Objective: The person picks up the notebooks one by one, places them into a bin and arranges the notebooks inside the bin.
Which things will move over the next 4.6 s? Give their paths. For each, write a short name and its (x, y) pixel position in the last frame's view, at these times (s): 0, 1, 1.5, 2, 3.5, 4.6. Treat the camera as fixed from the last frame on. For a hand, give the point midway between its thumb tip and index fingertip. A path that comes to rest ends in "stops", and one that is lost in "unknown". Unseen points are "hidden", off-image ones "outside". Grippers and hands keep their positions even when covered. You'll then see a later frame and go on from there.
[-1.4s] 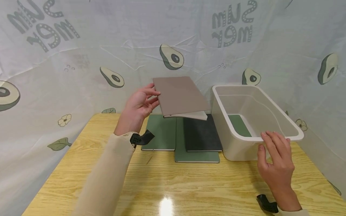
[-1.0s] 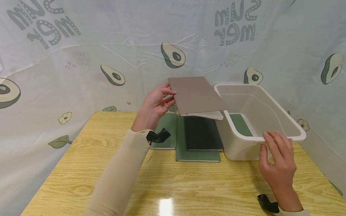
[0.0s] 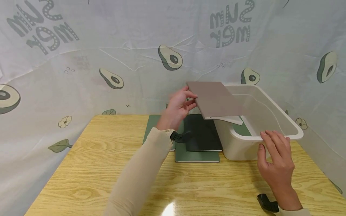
brown notebook: (216, 100) (236, 108) (243, 109) (245, 110) (241, 123) hidden
left hand: (190, 90) (212, 97) (219, 98) (221, 98) (229, 95) (241, 90)

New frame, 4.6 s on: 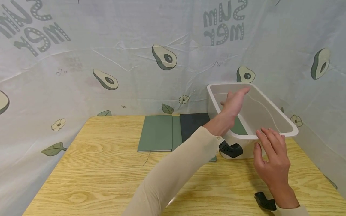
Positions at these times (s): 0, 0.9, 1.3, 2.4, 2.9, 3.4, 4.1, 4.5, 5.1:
left hand: (236, 88) (244, 90) (244, 87) unknown

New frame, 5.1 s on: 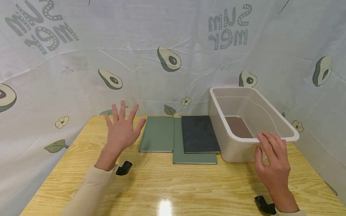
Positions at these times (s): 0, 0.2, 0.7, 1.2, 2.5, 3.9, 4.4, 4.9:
left hand: (137, 112) (139, 114) (147, 124) unknown

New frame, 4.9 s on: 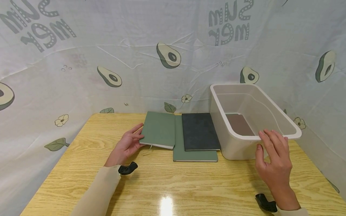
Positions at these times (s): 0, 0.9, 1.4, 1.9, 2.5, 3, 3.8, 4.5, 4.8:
green notebook with ribbon bookmark: (159, 129) (159, 127) (160, 120) (165, 109) (170, 101) (173, 94) (177, 90) (194, 95) (202, 95)
left hand: (139, 129) (139, 127) (139, 119) (143, 110) (147, 102) (149, 95) (153, 91) (170, 94) (179, 95)

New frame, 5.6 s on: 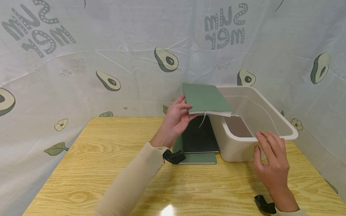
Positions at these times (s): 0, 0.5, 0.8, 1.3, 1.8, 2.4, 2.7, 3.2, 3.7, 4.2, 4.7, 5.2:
green notebook with ribbon bookmark: (206, 99) (217, 103) (226, 104) (235, 106) (239, 107) (240, 111) (241, 116) (236, 126) stops
left hand: (185, 99) (197, 104) (203, 105) (215, 105) (219, 105) (224, 105) (225, 106) (232, 95) (228, 92) (229, 94) (224, 105) (212, 106)

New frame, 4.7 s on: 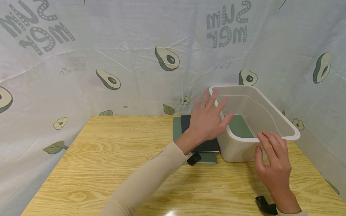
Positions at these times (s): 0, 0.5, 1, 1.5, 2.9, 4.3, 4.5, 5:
black notebook: (208, 145) (208, 145) (208, 145) (208, 145) (208, 145) (208, 145) (208, 145) (197, 133)
left hand: (225, 105) (213, 105) (204, 110) (200, 122) (192, 125) (159, 119) (160, 119) (164, 118)

